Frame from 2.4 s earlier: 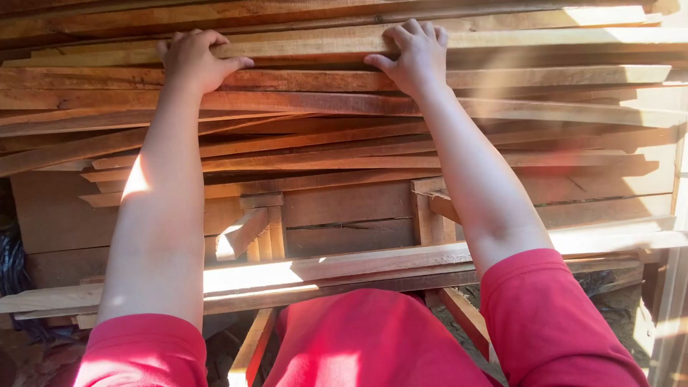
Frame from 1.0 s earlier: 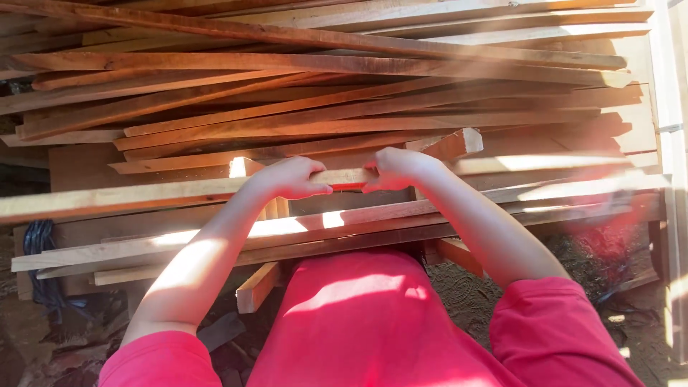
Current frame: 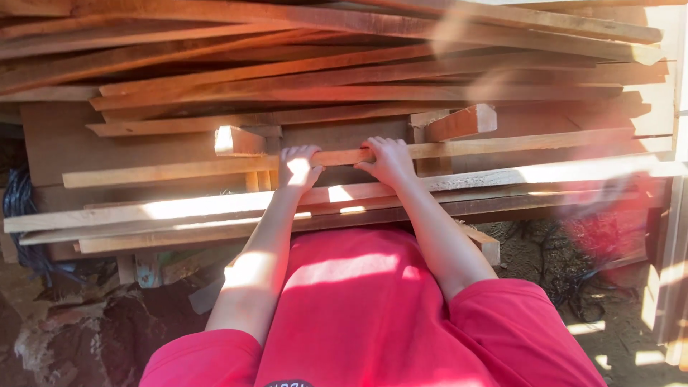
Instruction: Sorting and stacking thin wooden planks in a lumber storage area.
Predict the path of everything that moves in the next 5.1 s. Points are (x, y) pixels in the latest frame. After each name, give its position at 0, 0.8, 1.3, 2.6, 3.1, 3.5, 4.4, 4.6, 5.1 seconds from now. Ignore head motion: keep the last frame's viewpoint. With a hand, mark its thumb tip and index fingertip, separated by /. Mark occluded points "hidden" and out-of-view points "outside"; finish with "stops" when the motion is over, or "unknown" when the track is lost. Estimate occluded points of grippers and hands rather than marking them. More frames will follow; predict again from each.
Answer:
tan wooden plank: (344, 157) (354, 221) (355, 220) (356, 228) (355, 226) (359, 226) (359, 231) (360, 227) (358, 225)
left hand: (322, 170)/(320, 152) (333, 239)/(330, 220) (334, 235)/(332, 216) (336, 239)/(334, 227) (329, 241)/(331, 224) (331, 243)/(333, 224) (335, 247)/(333, 233) (337, 243)/(336, 226) (332, 244)/(332, 223)
right hand: (357, 168)/(363, 147) (370, 232)/(372, 213) (370, 230)/(374, 213) (376, 234)/(375, 222) (381, 239)/(378, 220) (385, 236)/(382, 220) (379, 245)/(393, 229) (386, 243)/(388, 225) (380, 243)/(382, 220)

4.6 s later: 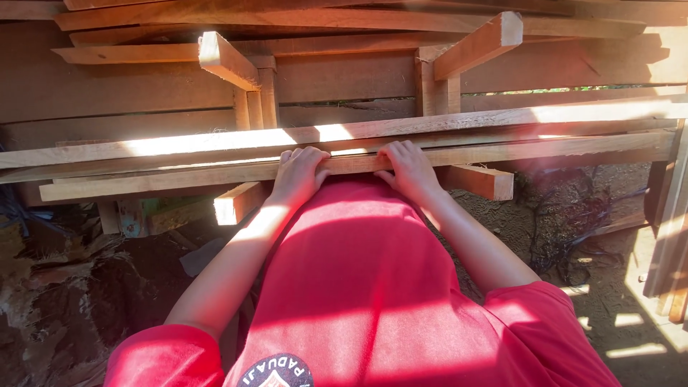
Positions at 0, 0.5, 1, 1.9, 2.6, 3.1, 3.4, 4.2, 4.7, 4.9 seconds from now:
left hand: (328, 176)/(327, 159) (322, 180)/(322, 157) (330, 177)/(324, 166) (336, 162)/(330, 149) (341, 105)/(320, 110) outside outside outside outside (297, 0)/outside
right hand: (380, 177)/(382, 156) (373, 176)/(376, 152) (371, 178)/(381, 160) (365, 156)/(367, 136) (360, 100)/(362, 86) outside outside outside outside outside

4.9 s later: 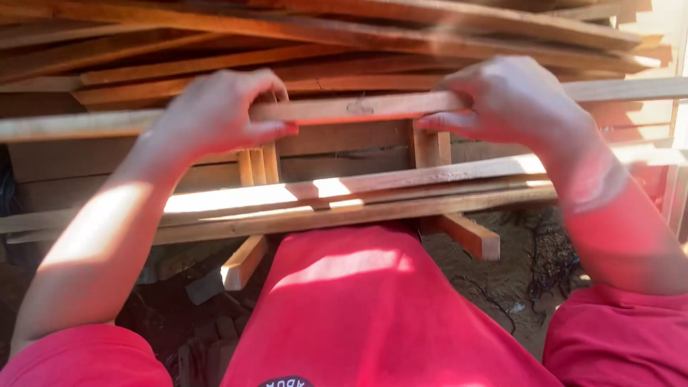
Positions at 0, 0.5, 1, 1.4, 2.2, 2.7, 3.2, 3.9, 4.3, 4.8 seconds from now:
long pale plank with a knot: (360, 108) (353, 157) (341, 161) stops
long whitish wooden plank: (342, 187) (342, 187) (342, 187) (345, 185) (341, 159) (341, 174) (345, 170) (344, 168) (345, 169) (338, 172)
left hand: (294, 133)/(277, 109) (311, 173)/(312, 152) (320, 187)/(310, 166) (309, 200)/(307, 187) (312, 172)/(310, 159) (317, 175)/(306, 177) (326, 198)/(310, 170) (318, 190)/(312, 171) stops
right hand: (428, 122)/(452, 108) (395, 163)/(400, 143) (369, 169)/(379, 153) (366, 194)/(368, 176) (361, 169)/(368, 155) (366, 168)/(373, 165) (357, 185)/(372, 165) (361, 176)/(370, 170) (376, 152)/(381, 152) (353, 166)/(361, 162)

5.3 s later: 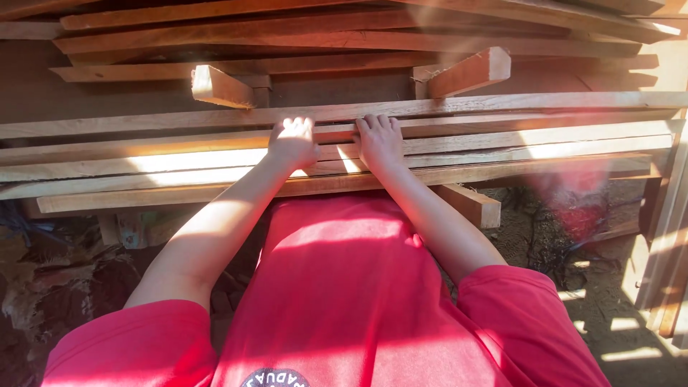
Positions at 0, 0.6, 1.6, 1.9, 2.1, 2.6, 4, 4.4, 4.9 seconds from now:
long whitish wooden plank: (339, 133) (336, 140) (339, 174) (338, 175) (339, 174) (340, 173) (340, 175) (337, 175) (334, 171)
left hand: (313, 146)/(307, 126) (316, 147)/(311, 134) (320, 182)/(314, 165) (319, 181)/(314, 168) (322, 180)/(318, 166) (325, 181)/(319, 171) (329, 203)/(322, 166) (323, 198)/(321, 164) (334, 198)/(319, 162)
right hand: (353, 138)/(360, 124) (353, 144)/(357, 134) (358, 180)/(362, 158) (359, 177)/(361, 162) (360, 177)/(363, 161) (358, 176)/(364, 163) (357, 178)/(356, 166) (343, 153)/(345, 144) (337, 147)/(343, 140)

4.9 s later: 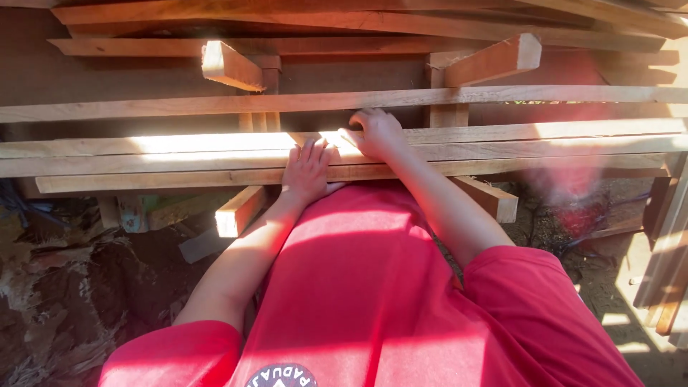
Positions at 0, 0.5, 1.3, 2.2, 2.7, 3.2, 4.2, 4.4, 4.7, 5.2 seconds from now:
long pale plank with a knot: (346, 100) (346, 119) (342, 128) (344, 137) (344, 138) (349, 141) (353, 137) stops
left hand: (344, 186)/(330, 149) (345, 186)/(331, 149) (348, 182)/(336, 146) (343, 183)/(342, 137) (349, 157)/(331, 125) (344, 153)/(334, 142) (345, 150)/(341, 131) (344, 150)/(340, 131) (345, 151)/(339, 132) (351, 146)/(341, 123)
right hand: (349, 133)/(356, 127) (356, 114)/(364, 110) (351, 136)/(356, 119) (354, 133)/(365, 132) (359, 150)/(366, 130) (373, 151)/(377, 136) (365, 148)/(370, 127) stops

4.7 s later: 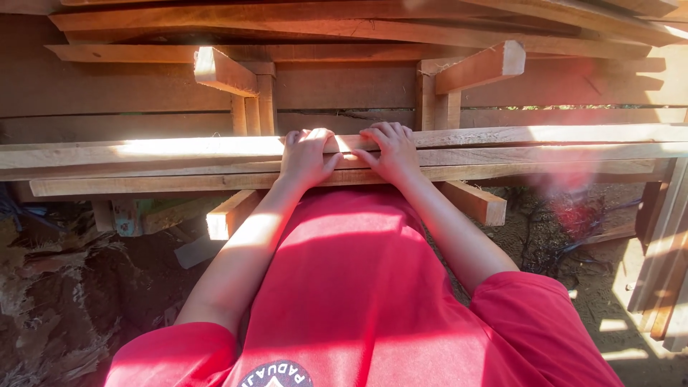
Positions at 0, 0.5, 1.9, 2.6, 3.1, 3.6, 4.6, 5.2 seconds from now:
left hand: (337, 157)/(332, 138) (343, 152)/(333, 130) (344, 160)/(332, 138) (339, 160)/(332, 138) (335, 162)/(331, 140) (335, 163)/(331, 137) (352, 175)/(334, 135) (354, 172)/(335, 135)
right hand: (356, 152)/(362, 133) (356, 149)/(366, 132) (354, 150)/(363, 131) (354, 155)/(352, 132) (354, 150)/(357, 135) (362, 139)/(375, 141) (349, 149)/(372, 141) (348, 152)/(370, 140)

